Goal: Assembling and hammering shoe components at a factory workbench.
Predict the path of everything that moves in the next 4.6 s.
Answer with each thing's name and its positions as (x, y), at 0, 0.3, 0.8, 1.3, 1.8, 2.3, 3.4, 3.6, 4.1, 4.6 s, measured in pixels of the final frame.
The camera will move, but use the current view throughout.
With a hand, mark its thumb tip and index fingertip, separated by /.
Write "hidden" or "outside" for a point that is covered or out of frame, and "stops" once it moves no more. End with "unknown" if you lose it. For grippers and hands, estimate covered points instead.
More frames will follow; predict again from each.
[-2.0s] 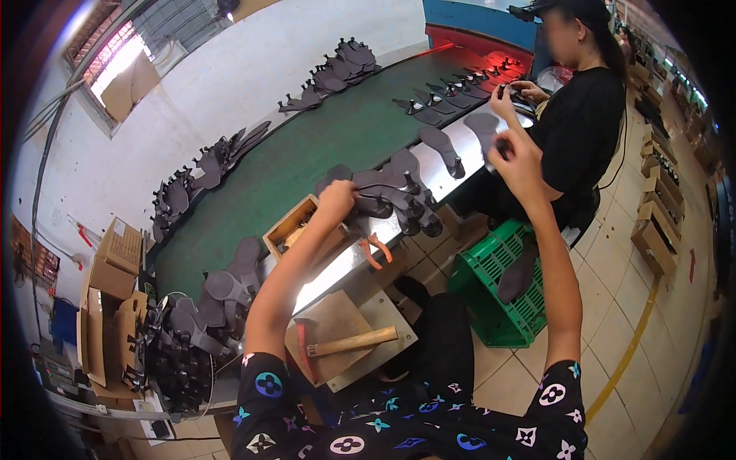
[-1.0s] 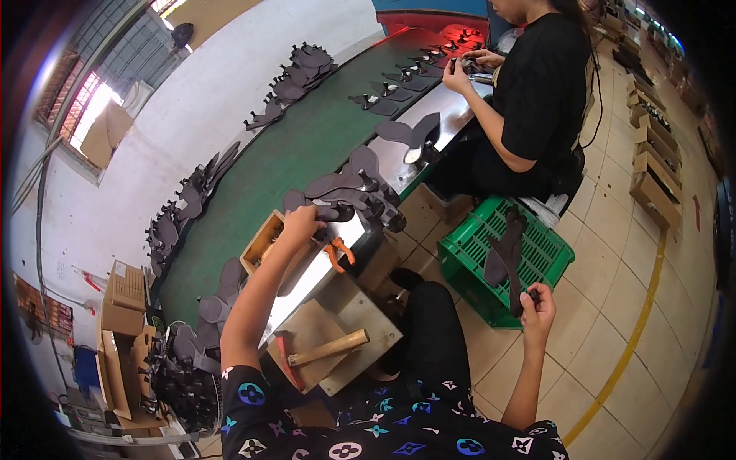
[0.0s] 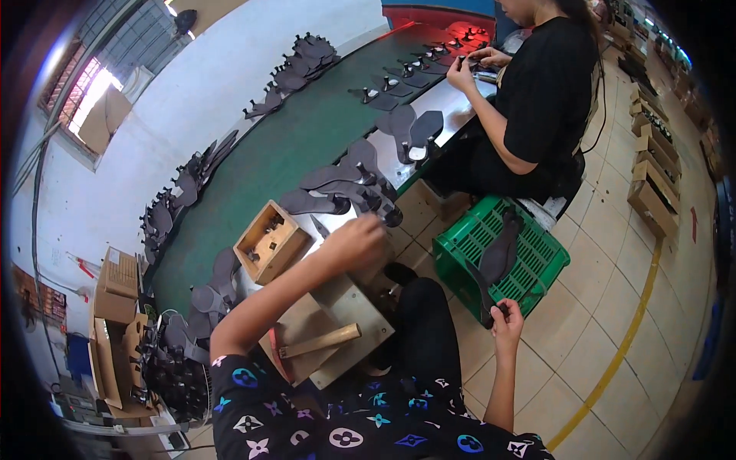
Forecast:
dark heeled shoe sole: (480, 287) (474, 285) (474, 289) (442, 226) (355, 159) hidden hidden hidden hidden hidden
bunch of dark heeled shoe soles: (354, 186) (354, 186) (357, 187) (359, 185) (352, 187) (398, 170) (183, 272) (209, 317) (198, 328) (198, 328)
dark heeled shoe sole: hidden hidden hidden hidden hidden hidden (381, 139) (381, 139) (362, 136) (270, 181)
left hand: (372, 232)/(374, 208) (348, 253)/(349, 230) (363, 150)/(351, 153) (359, 138)/(340, 141) (329, 190)/(320, 198) (330, 186)/(330, 190) (162, 271)/(159, 264) (195, 328)/(188, 325) (197, 323)/(186, 321) (231, 336)/(199, 325)
right hand: (493, 305)/(498, 303) (486, 300)/(490, 297) (489, 304)/(493, 302) (451, 255)/(456, 249) (349, 164)/(369, 172) (358, 151)/(371, 158) (170, 272)/(174, 273) (198, 316)/(205, 317) (379, 143)/(386, 129) (281, 166)/(288, 167)

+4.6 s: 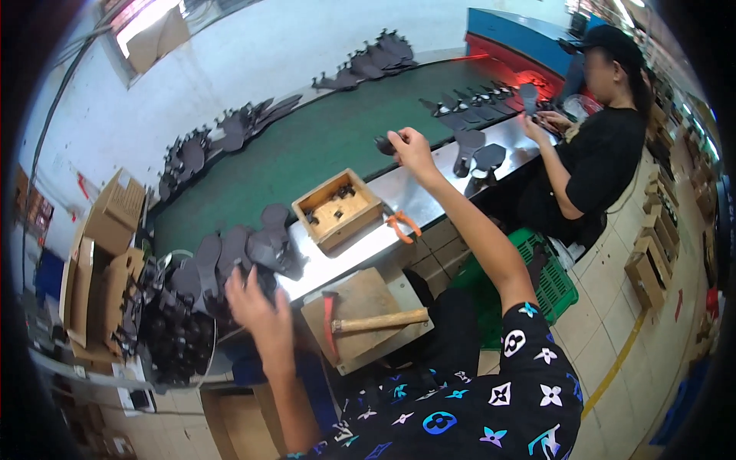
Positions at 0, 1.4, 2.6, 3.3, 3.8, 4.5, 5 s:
red-headed hammer with wooden handle: (366, 323) (498, 288) (355, 282) (410, 281) (404, 297) (369, 330) (369, 330)
dark heeled shoe sole: (388, 145) (361, 337) (385, 338) (382, 335) (386, 334) (388, 411) (391, 445)
small black heel tip: hidden hidden (346, 294) (353, 291) (357, 287) (378, 369) (400, 411)
left hand: (285, 288)/(252, 264) (351, 206)/(352, 202) (355, 294)/(347, 283) (354, 302)/(342, 277) (363, 305)/(356, 282) (374, 384)/(392, 383) (384, 428)/(401, 429)
right hand: (395, 136)/(397, 141) (474, 297)/(466, 305) (360, 292)/(354, 281) (400, 314)/(398, 288) (390, 320)/(382, 308) (386, 374)/(370, 356) (396, 423)/(391, 400)

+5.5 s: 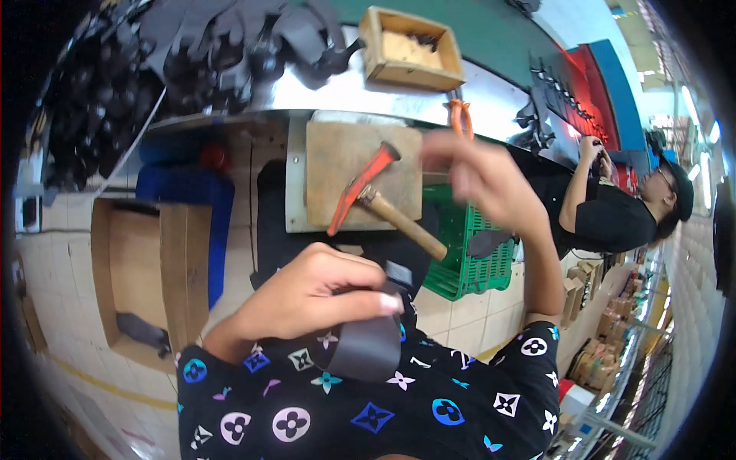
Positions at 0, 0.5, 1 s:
orange-handled pliers: (460, 115) (496, 130) (465, 266)
dark heeled shoe sole: (371, 333) (377, 311) (412, 326)
small black heel tip: (398, 274) (378, 237) (422, 262)
left hand: (383, 307)/(387, 304) (384, 263)/(389, 268) (430, 289)/(424, 297)
right hand: (441, 179)/(432, 155) (503, 131)/(484, 129) (479, 298)/(473, 270)

